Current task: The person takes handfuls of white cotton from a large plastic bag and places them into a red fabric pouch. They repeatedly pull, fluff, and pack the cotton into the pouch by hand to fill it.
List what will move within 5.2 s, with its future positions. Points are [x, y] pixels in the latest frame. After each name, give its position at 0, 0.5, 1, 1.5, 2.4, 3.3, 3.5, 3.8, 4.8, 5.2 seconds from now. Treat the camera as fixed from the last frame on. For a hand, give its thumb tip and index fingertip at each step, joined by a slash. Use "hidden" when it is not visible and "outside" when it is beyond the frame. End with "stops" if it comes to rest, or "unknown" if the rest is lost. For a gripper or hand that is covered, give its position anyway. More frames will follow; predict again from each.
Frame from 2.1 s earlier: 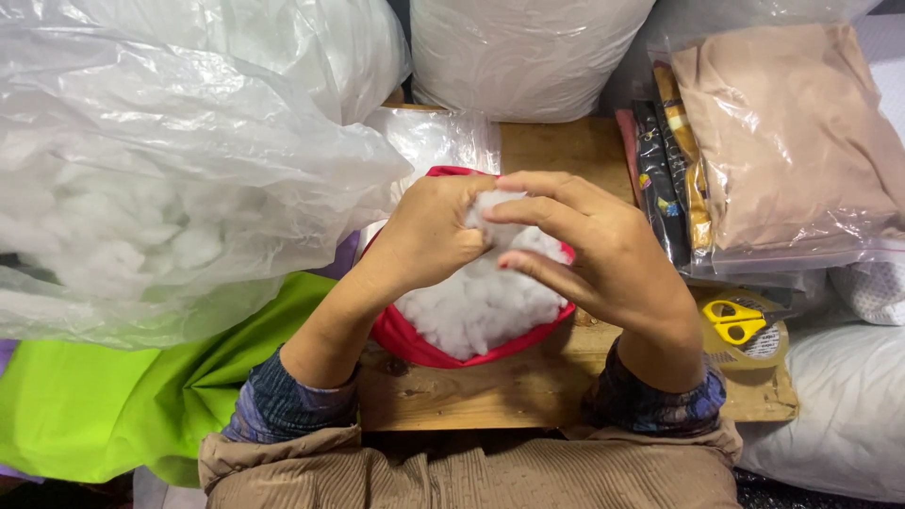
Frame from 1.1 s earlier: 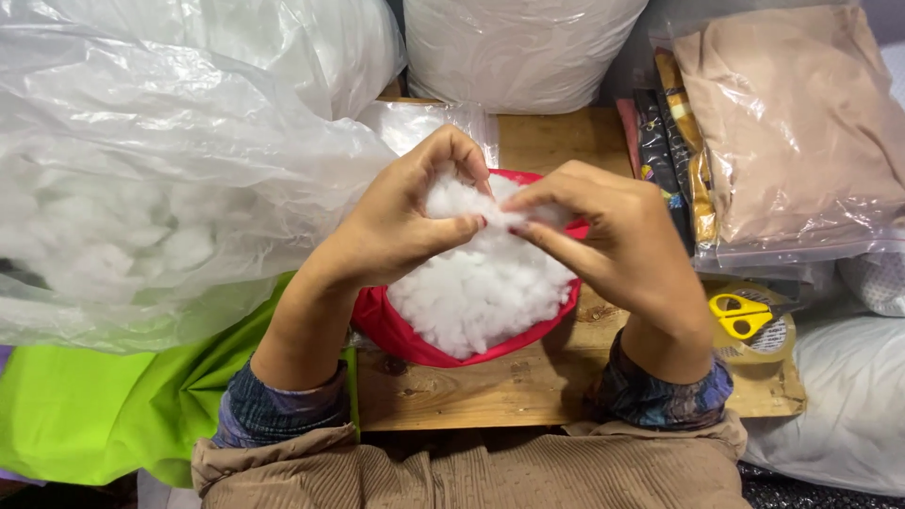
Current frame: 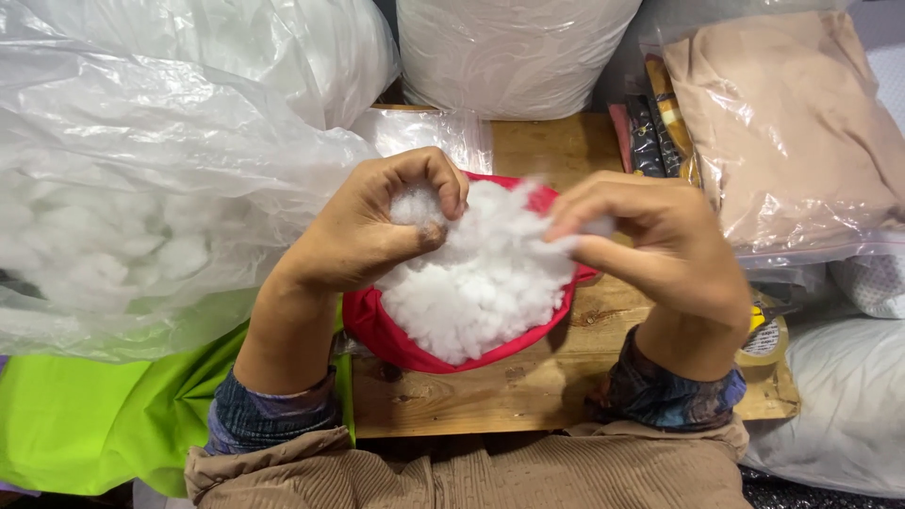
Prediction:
white cotton clump: [419, 208] [419, 202] [475, 231] [623, 252] [438, 230] [443, 202] [456, 210] [466, 215] [441, 213] [440, 218]
left hand: [439, 235]/[446, 216] [472, 219]/[458, 211] [494, 256]/[482, 258] [459, 231]/[443, 231] [415, 227]/[415, 212] [466, 222]/[481, 174] [484, 227]/[481, 194] [481, 234]/[473, 222] [448, 227]/[458, 214] [450, 238]/[461, 223]
right hand: [560, 248]/[554, 243] [615, 264]/[603, 256] [530, 251]/[520, 251] [641, 249]/[627, 231] [461, 266]/[434, 227] [484, 286]/[497, 213] [496, 235]/[501, 226] [529, 220]/[535, 212] [533, 258]/[518, 184] [527, 231]/[526, 227]

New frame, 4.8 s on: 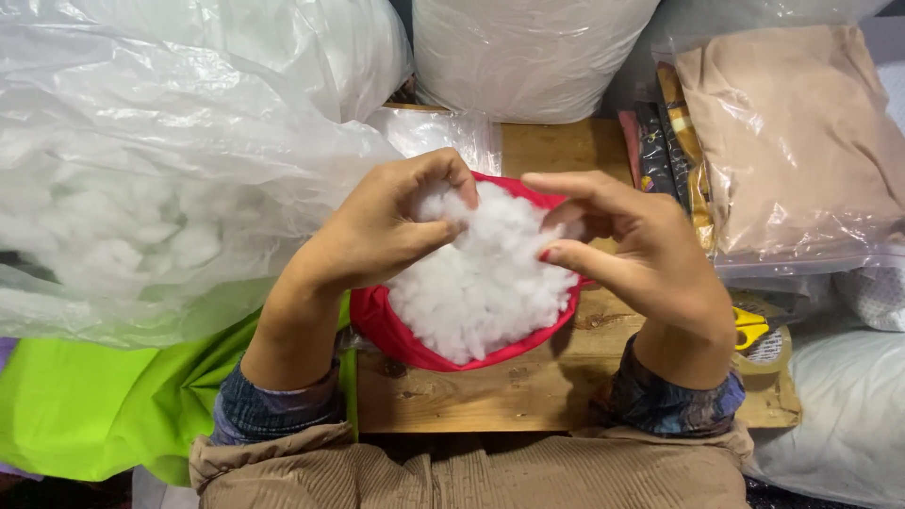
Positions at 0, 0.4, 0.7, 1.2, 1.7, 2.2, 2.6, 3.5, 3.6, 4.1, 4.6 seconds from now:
white cotton clump: [452, 209] [451, 214] [464, 200] [503, 216] [477, 201] [507, 222] [524, 201] [515, 222] [530, 216] [658, 199] [551, 239]
left hand: [459, 223]/[469, 210] [461, 234]/[473, 219] [488, 213]/[474, 196] [500, 222]/[498, 207] [480, 219]/[487, 185] [510, 226]/[508, 233] [483, 229]/[510, 199] [506, 222]/[494, 212] [494, 219]/[489, 213] [469, 206]/[467, 199] [467, 208]/[467, 191]
right hand: [542, 257]/[530, 183] [537, 230]/[536, 226] [612, 243]/[613, 226] [544, 232]/[545, 224] [654, 233]/[662, 205] [528, 248]/[514, 171] [560, 200]/[559, 199] [540, 236]/[537, 227] [562, 224]/[549, 212] [700, 216]/[699, 187] [553, 261]/[545, 190]

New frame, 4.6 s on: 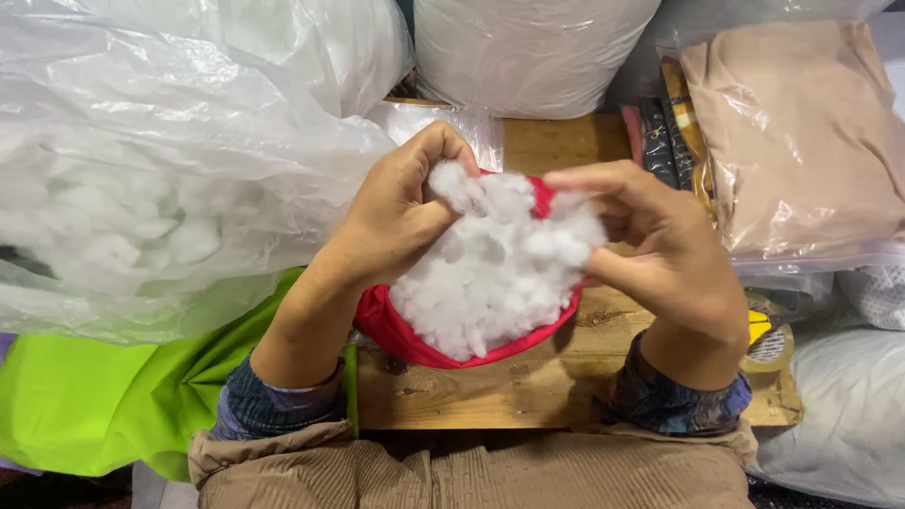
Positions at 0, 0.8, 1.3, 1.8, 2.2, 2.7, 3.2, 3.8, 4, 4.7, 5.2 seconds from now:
white cotton clump: [554, 233] [653, 194] [782, 223] [517, 258] [561, 229] [670, 252] [535, 233] [482, 218] [480, 213] [470, 194] [456, 205]
left hand: [469, 202]/[470, 184] [475, 177]/[467, 166] [477, 199]/[466, 153] [477, 258]/[511, 185] [498, 222]/[487, 227] [476, 198]/[470, 199] [496, 224]/[499, 206] [456, 243]/[465, 203] [443, 264]/[448, 253] [468, 204]/[482, 170] [437, 175]/[468, 141]
right hand: [556, 256]/[549, 184] [666, 213]/[666, 174] [753, 223]/[757, 202] [529, 272]/[502, 245] [576, 235]/[561, 215] [695, 280]/[682, 252] [542, 239]/[542, 228] [513, 244]/[503, 214] [481, 278]/[466, 255] [511, 275]/[487, 216] [422, 264]/[459, 270]

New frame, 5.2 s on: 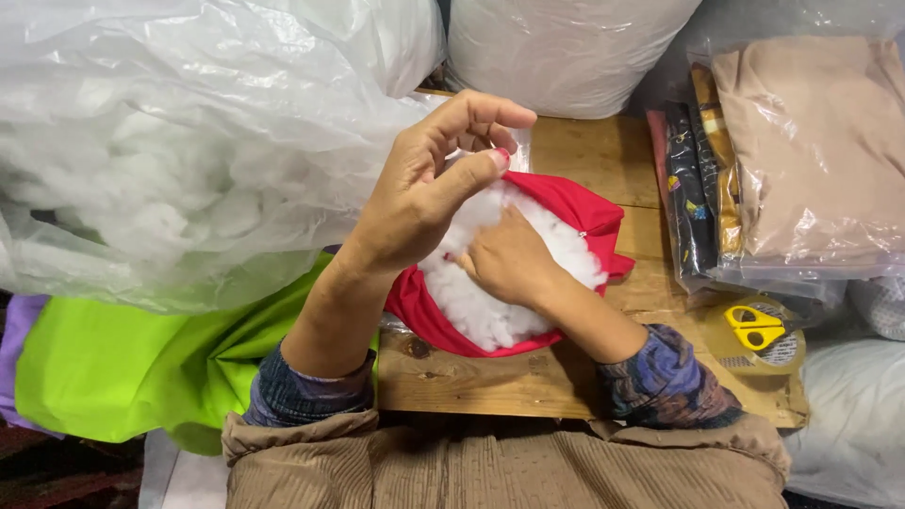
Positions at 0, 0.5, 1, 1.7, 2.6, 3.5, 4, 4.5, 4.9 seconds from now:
white cotton clump: [504, 191] [493, 202] [532, 191] [503, 213] [545, 202] [555, 180] [522, 189] [550, 236] [585, 214]
left hand: [497, 159]/[529, 128] [476, 203]/[540, 167] [539, 204]/[545, 157] [522, 225]/[517, 229] [532, 211]/[562, 129] [520, 182]/[539, 118] [524, 202]/[553, 119] [515, 229]/[563, 119] [540, 224]/[546, 214]
right hand: [449, 253]/[483, 261] [447, 224]/[464, 230] [565, 193]/[558, 197] [599, 214]/[597, 204] [579, 212]/[569, 204] [592, 206]/[596, 201] [608, 217]/[621, 169] [550, 237]/[541, 223] [619, 208]/[614, 204]

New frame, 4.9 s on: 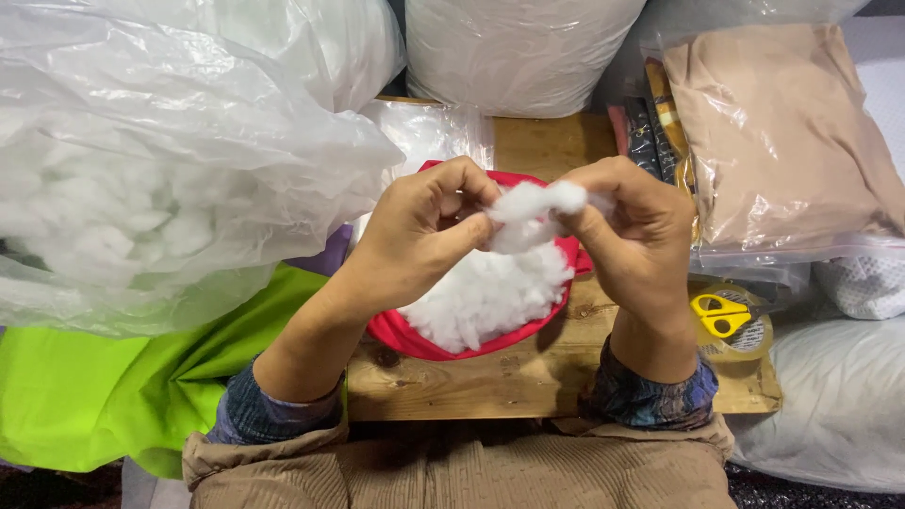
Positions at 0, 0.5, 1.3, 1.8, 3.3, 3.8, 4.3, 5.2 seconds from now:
white cotton clump: [530, 209] [576, 219] [580, 209] [504, 187] [549, 201] [548, 209] [576, 229] hidden
left hand: [489, 222]/[492, 212] [454, 212]/[477, 170] [474, 195]/[468, 152] [494, 198]/[476, 165] [507, 228]/[511, 195] [517, 240]/[510, 251] [472, 207]/[483, 195] [455, 276]/[456, 238]
right hand: [560, 201]/[557, 198] [598, 218]/[596, 214] [584, 200]/[586, 180] [492, 232]/[510, 148] [590, 200]/[589, 194] [569, 213]/[570, 200] [584, 233]/[591, 218] [475, 271]/[462, 227]

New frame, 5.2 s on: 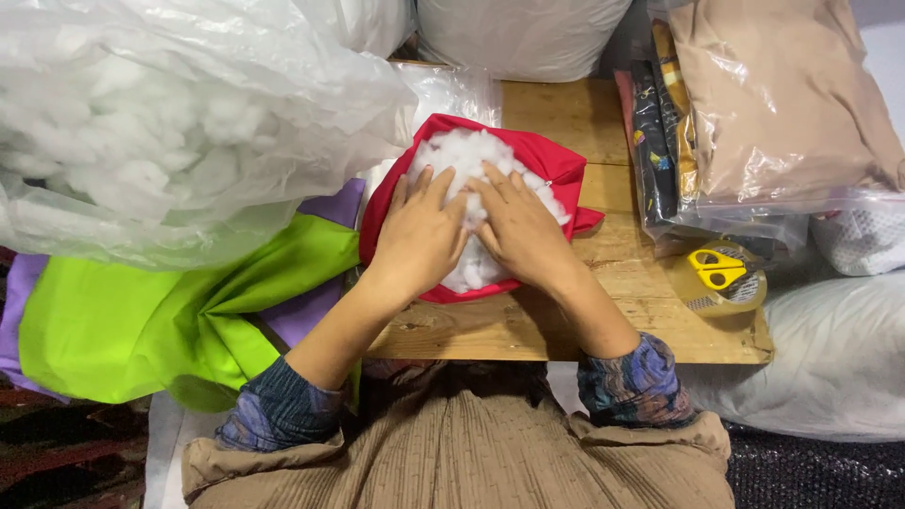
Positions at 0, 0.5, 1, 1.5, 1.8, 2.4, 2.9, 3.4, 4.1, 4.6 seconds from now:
white cotton clump: hidden hidden hidden hidden [152, 167] [245, 200] [329, 180] [372, 156] [476, 116] [501, 121]
left hand: [463, 230]/[464, 194] [516, 246]/[494, 183] [222, 245]/[168, 178] [100, 189]/[60, 144] [152, 189]/[154, 174] [225, 185]/[217, 182] [304, 172]/[303, 159] [242, 170]/[228, 163] [477, 150]/[489, 64] [520, 147]/[519, 98]
right hand: [481, 225]/[469, 183] [497, 239]/[512, 165] [288, 291]/[241, 222] [113, 189]/[57, 147] [138, 178]/[172, 150] [226, 224]/[197, 177] [309, 200]/[278, 160] [344, 165]/[344, 149] [502, 107]/[473, 78] [535, 132]/[515, 95]

